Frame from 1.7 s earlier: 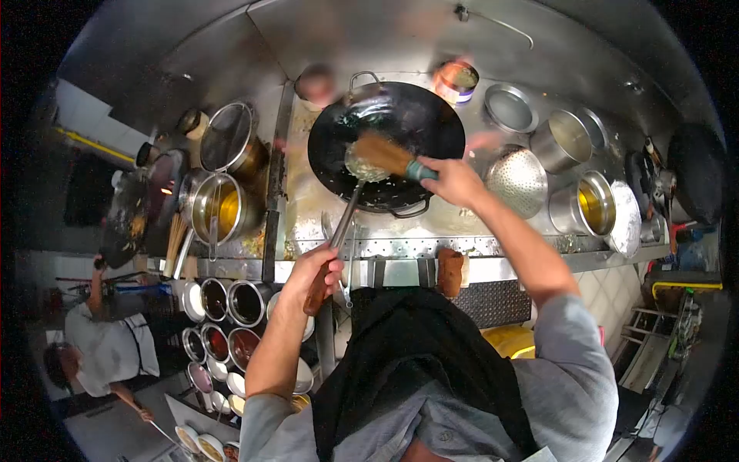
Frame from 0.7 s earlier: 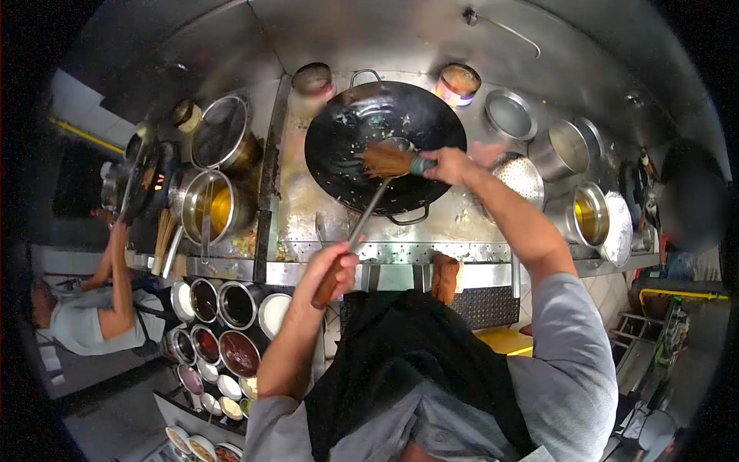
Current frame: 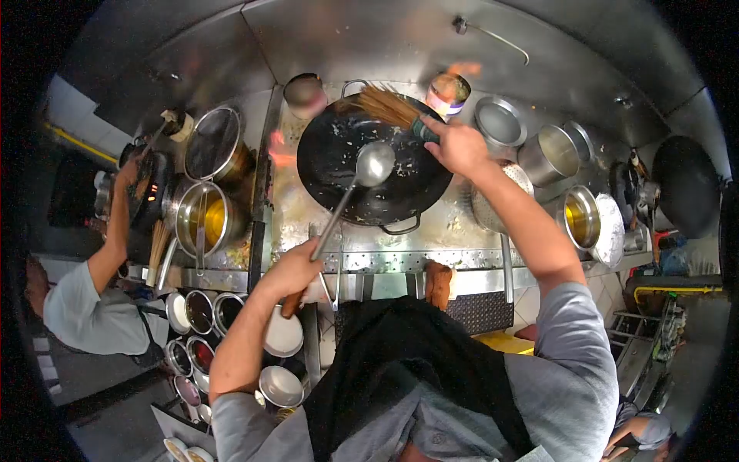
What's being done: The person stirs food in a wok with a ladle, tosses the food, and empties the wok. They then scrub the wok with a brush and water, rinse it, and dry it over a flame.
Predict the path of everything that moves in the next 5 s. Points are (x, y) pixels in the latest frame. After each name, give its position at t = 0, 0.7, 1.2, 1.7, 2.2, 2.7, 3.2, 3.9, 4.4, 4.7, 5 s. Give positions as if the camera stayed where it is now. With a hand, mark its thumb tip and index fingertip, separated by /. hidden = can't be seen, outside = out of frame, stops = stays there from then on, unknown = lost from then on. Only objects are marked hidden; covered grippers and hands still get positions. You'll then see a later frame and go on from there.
steel ladle with wooden handle: (336, 216) (314, 201) (315, 201) (307, 202) (318, 217) (332, 223) (339, 224) (341, 223) (311, 221) (306, 221) (299, 223)
bamboo wok brush with green handle: (402, 115) (404, 156) (409, 160) (412, 165) (425, 168) (403, 190) (382, 156) (373, 163) (372, 125) (391, 144) (404, 157)
left hand: (320, 263)/(322, 241) (260, 243)/(262, 235) (256, 256)/(255, 248) (281, 268)/(280, 259) (302, 288)/(305, 278) (322, 256)/(333, 252) (324, 248)/(343, 244) (322, 252)/(334, 250) (280, 275)/(279, 265) (255, 269)/(253, 260) (244, 269)/(242, 263)
right hand: (432, 147)/(425, 119) (422, 173)/(425, 155) (426, 179)/(431, 166) (429, 210)/(438, 185) (432, 193)/(441, 176) (420, 218)/(422, 196) (407, 182)/(399, 163) (407, 184)/(405, 162) (407, 179)/(408, 149) (419, 193)/(422, 169) (426, 202)/(433, 177)

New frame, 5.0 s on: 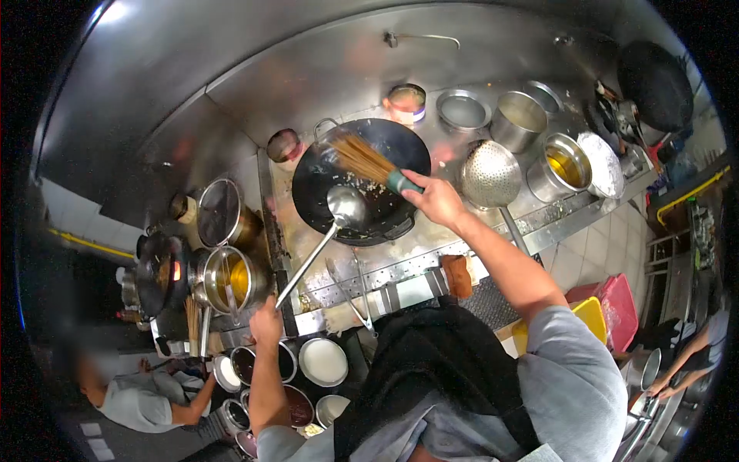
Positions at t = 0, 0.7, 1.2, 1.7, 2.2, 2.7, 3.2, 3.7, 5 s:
steel ladle with wooden handle: (312, 256) (301, 254) (348, 230) (413, 210) (433, 215) (500, 173) (562, 178) stops
bamboo wok brush with green handle: (375, 167) (394, 136) (489, 157) (528, 166) (535, 168) (567, 213) (600, 207) (388, 208) (332, 219)
orange cloth: (457, 276) (457, 276) (457, 276) (457, 276) (457, 276) (457, 276) (457, 276) (455, 275) (394, 239)
left hand: (275, 309)/(272, 304) (270, 310)/(267, 309) (336, 296)/(332, 295) (402, 268)/(395, 256) (452, 283)/(448, 278) (527, 230)/(521, 217) (572, 214)/(562, 196) (371, 227)/(362, 205) (319, 236)/(314, 219)
right hand: (407, 197)/(407, 175) (435, 162)/(426, 146) (505, 169)/(496, 154) (554, 208)/(552, 188) (550, 202)/(549, 184) (576, 240)/(571, 234) (586, 254)/(596, 241) (458, 277)/(464, 260) (388, 229)/(384, 234)

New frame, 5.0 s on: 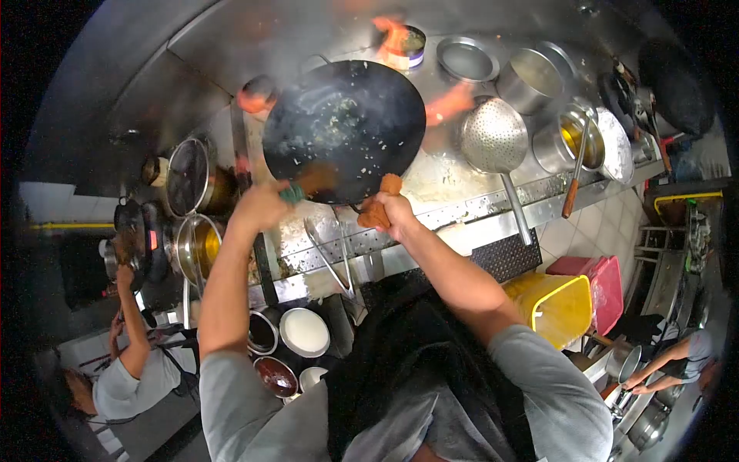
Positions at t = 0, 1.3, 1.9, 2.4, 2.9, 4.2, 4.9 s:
bamboo wok brush with green handle: (307, 185) (357, 227) (362, 194) (325, 185) (368, 261) (188, 95) (252, 134)
large black wok: (344, 132) (361, 148) (336, 172) (325, 183) (323, 173) (350, 142) (347, 137)
orange cloth: (380, 203) (432, 235) (414, 257) (404, 267) (407, 249) (395, 199) (383, 208)
left hand: (292, 207)/(286, 185) (378, 256)/(355, 236) (372, 247)/(347, 225) (350, 228)/(320, 213) (371, 310)/(352, 282) (216, 135)/(186, 125) (243, 163)/(239, 145)
right hand: (374, 193)/(369, 198) (422, 241)/(424, 222) (408, 261)/(414, 243) (397, 269)/(403, 251) (399, 252)/(407, 235) (387, 191)/(385, 196) (382, 194)/(382, 193)

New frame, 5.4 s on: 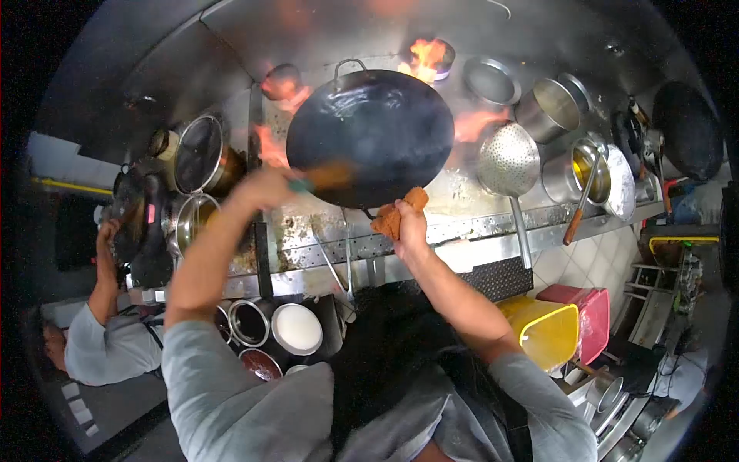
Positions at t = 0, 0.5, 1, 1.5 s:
bamboo wok brush with green handle: (319, 179) (369, 167) (394, 172) (300, 129)
orange cloth: (398, 214) (395, 217) (394, 217) (429, 240)
left hand: (306, 193)/(309, 164) (349, 178)/(349, 158) (363, 192)/(365, 165) (300, 170)/(287, 152)
right hand: (399, 201)/(395, 201) (394, 204)/(390, 203) (392, 204)/(386, 204) (438, 214)/(421, 223)

